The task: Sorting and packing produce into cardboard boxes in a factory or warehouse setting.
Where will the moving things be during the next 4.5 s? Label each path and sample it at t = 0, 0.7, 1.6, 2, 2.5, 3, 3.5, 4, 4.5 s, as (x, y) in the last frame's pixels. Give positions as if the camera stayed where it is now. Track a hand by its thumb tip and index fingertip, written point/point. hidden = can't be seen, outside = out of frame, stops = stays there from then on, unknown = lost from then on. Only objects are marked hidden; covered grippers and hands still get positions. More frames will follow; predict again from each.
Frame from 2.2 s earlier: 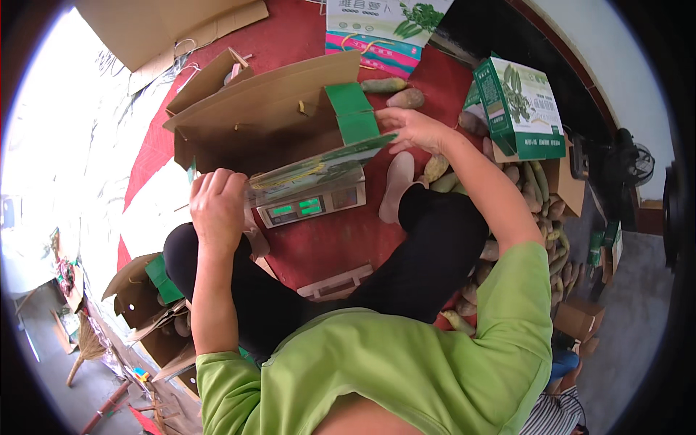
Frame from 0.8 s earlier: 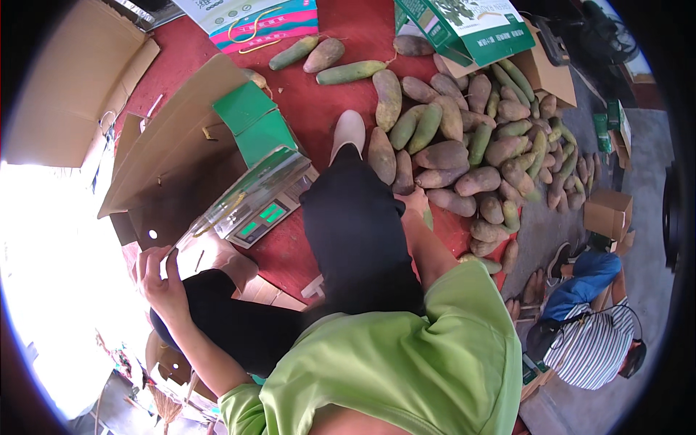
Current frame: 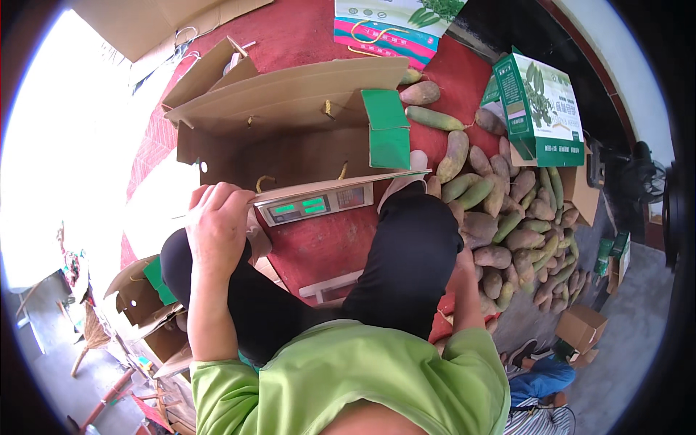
open green-printed cardboard box with yellow handles: (291, 141) (280, 144) (310, 140) (318, 132) (315, 132) (304, 140) (288, 145) (277, 149) (279, 146)
long dark purple radish: (434, 188) (303, 123) hidden hidden hidden (342, 169) stops
plump brownish radish: (444, 203) (444, 203) (444, 203) (444, 203) (437, 195) (449, 193) (403, 64) (272, 169) hidden
left hand: (246, 204)/(250, 197) (251, 203)/(257, 195) (252, 196)/(251, 191) (245, 193)/(244, 189) (243, 202)/(244, 193) (255, 207)/(256, 200) (262, 214)/(263, 206) (266, 224)/(266, 215) (263, 215)/(262, 208)
right hand: (446, 242)/(446, 239) (349, 144)/(334, 95) (434, 113)/(424, 88) (446, 233)/(448, 231) (419, 207)/(439, 204) (442, 212)/(465, 201) (452, 148)/(451, 42) (303, 175)/(284, 151) (259, 173)/(245, 152)

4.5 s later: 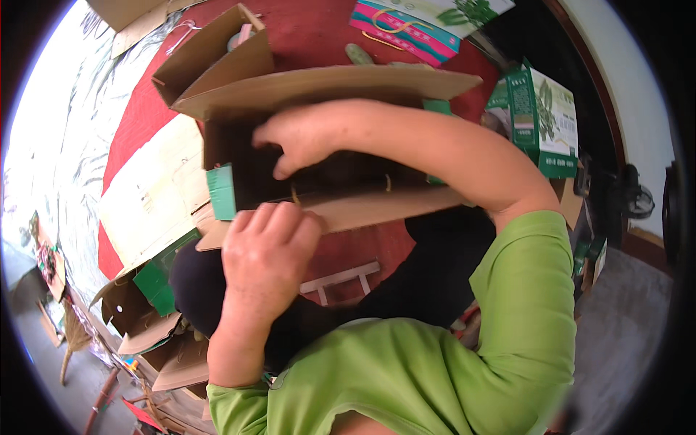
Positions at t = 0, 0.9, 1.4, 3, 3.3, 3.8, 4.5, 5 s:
open green-printed cardboard box with yellow handles: (326, 152) (354, 137) (359, 138) (358, 144) (360, 138) (343, 137) (352, 148) (343, 152)
thick green radish: (481, 197) (481, 197) (481, 197) (481, 197) (481, 197) (465, 192) (464, 200) (549, 140)
left hand: (308, 237)/(307, 228) (279, 212)/(278, 203) (319, 227)/(295, 213) (300, 228)/(292, 213) (284, 223)/(284, 209) (277, 230)/(269, 215) (321, 242)/(301, 222) (324, 247)/(311, 220)
right hand: (281, 176)/(259, 148) (427, 263)/(437, 254) (418, 262)/(432, 255) (485, 125)/(486, 99) (487, 195)/(492, 186) (467, 192)/(476, 192) (467, 192)/(486, 192) (547, 144)/(576, 127)

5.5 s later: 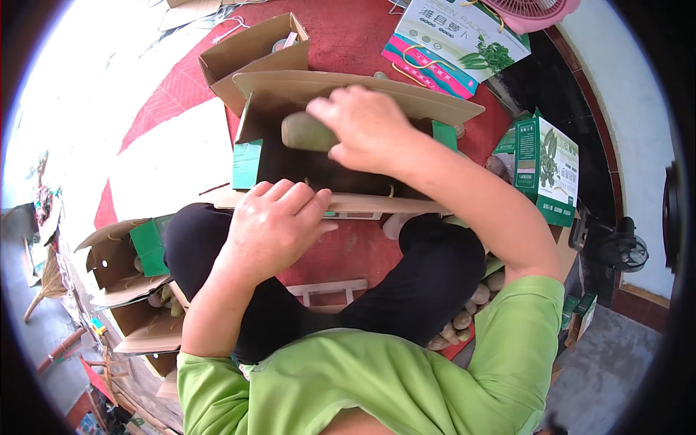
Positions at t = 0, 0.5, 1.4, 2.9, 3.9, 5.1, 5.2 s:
open green-printed cardboard box with yellow handles: (346, 147) (355, 153) (376, 144) (365, 148) (377, 147) stops
thick green radish: (312, 132) hidden hidden (286, 167) stops
fat tapered purple radish: (471, 256) (471, 256) (471, 256) (520, 157) (373, 167) stops
left hand: (323, 226)/(326, 195) (319, 216)/(321, 188) (283, 191)/(297, 172) (329, 232)/(328, 198) (315, 220)/(316, 187) (327, 218)/(305, 187) (327, 223)/(308, 191)
right hand: (340, 144)/(321, 112) (333, 130)/(321, 101) (445, 277)/(451, 271) (509, 188)/(535, 139) (474, 136)/(473, 106) (433, 268)/(437, 264) (435, 266)/(438, 263)

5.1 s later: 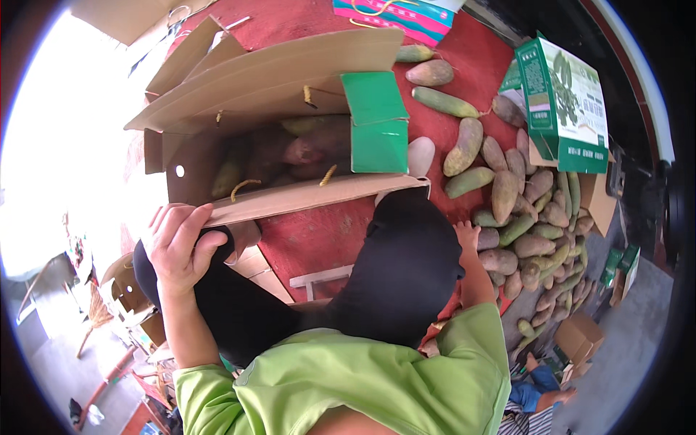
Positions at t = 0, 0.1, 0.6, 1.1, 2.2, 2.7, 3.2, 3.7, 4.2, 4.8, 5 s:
open green-printed cardboard box with yellow handles: (277, 130) (271, 132) (254, 146) (240, 150) (237, 158) (273, 168) (288, 151) (277, 165) (252, 152) (237, 146) (233, 146)
long mottled purple radish: (484, 238) (485, 237) (497, 223) (541, 127) (269, 132) stops
oblong pinkish-purple radish: (468, 279) (468, 279) (468, 279) (468, 279) (468, 279) (468, 279) (468, 279) (472, 278) (477, 255) (487, 171) (496, 90)
left hand: (231, 233)/(204, 206) (234, 237)/(207, 210) (239, 236)/(217, 212) (242, 233)/(223, 215) (229, 217)/(217, 202) (227, 207)/(217, 185) (200, 195)/(204, 175) (209, 209)/(196, 191) (232, 242)/(206, 213) (248, 264)/(219, 230) (248, 271)/(220, 233)
right hand: (452, 236)/(456, 231) (453, 235)/(457, 230) (488, 226)/(502, 215) (588, 184)/(623, 133) (477, 99)/(474, 80) (449, 249)/(449, 247) (435, 272)/(436, 269) (457, 257)/(464, 242) (456, 259)/(461, 250) (521, 181)/(556, 150) (517, 146)/(573, 33)

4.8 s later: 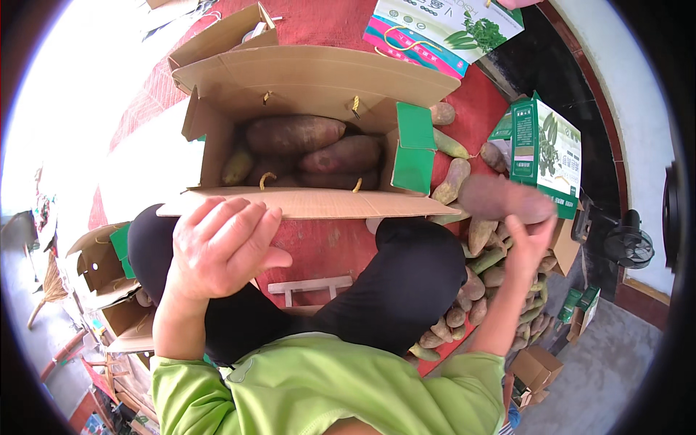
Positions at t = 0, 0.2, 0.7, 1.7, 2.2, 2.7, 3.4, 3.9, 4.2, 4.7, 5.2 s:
open green-printed cardboard box with yellow handles: (310, 136) (306, 135) (286, 135) (311, 186) (318, 192) (314, 189) (330, 163) (323, 168) (347, 148) (338, 139) (339, 144)
oblong pinkish-purple radish: (506, 201) (518, 146) (281, 154) hidden hidden hidden hidden hidden hidden hidden hidden
left hand: (291, 253)/(271, 213) (289, 260)/(271, 217) (277, 240)/(276, 197) (259, 188)/(265, 164) (260, 189)/(258, 166) (254, 189)/(252, 169) (243, 180)/(249, 163) (248, 187)/(251, 168) (240, 178)/(254, 163) (235, 176)/(245, 158) (242, 178)/(250, 161)
right hand: (510, 216)/(540, 195) (533, 187)/(579, 121) (329, 164)/(320, 130) (402, 296)/(402, 294) (389, 296)/(389, 294) (372, 288)/(372, 287) (379, 288)/(376, 288) (344, 283)/(344, 283) (364, 291)/(364, 291) stops

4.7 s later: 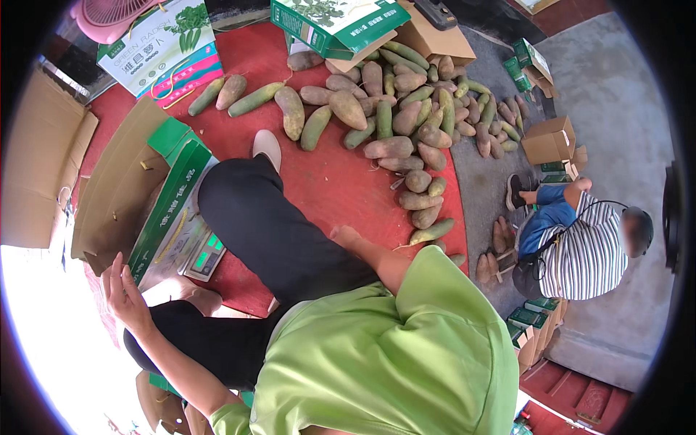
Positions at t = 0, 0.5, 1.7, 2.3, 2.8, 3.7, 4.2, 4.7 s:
open green-printed cardboard box with yellow handles: (141, 196) (143, 198) (139, 211) (140, 200) (142, 199) (134, 224) (130, 241) (123, 229)
left hand: (122, 267)/(118, 255) (125, 265)/(121, 253) (127, 265)/(120, 256) (124, 269)/(119, 258) (125, 267)/(119, 254) (131, 263)/(121, 255) (133, 259)/(122, 254) (139, 272)/(127, 265)
right hand: (324, 242)/(331, 237) (332, 239)/(331, 238) (332, 237)/(336, 234) (332, 240)/(331, 238) (332, 238)/(331, 237) (330, 243)/(329, 238) (306, 234)/(305, 230) (314, 169)/(312, 164)

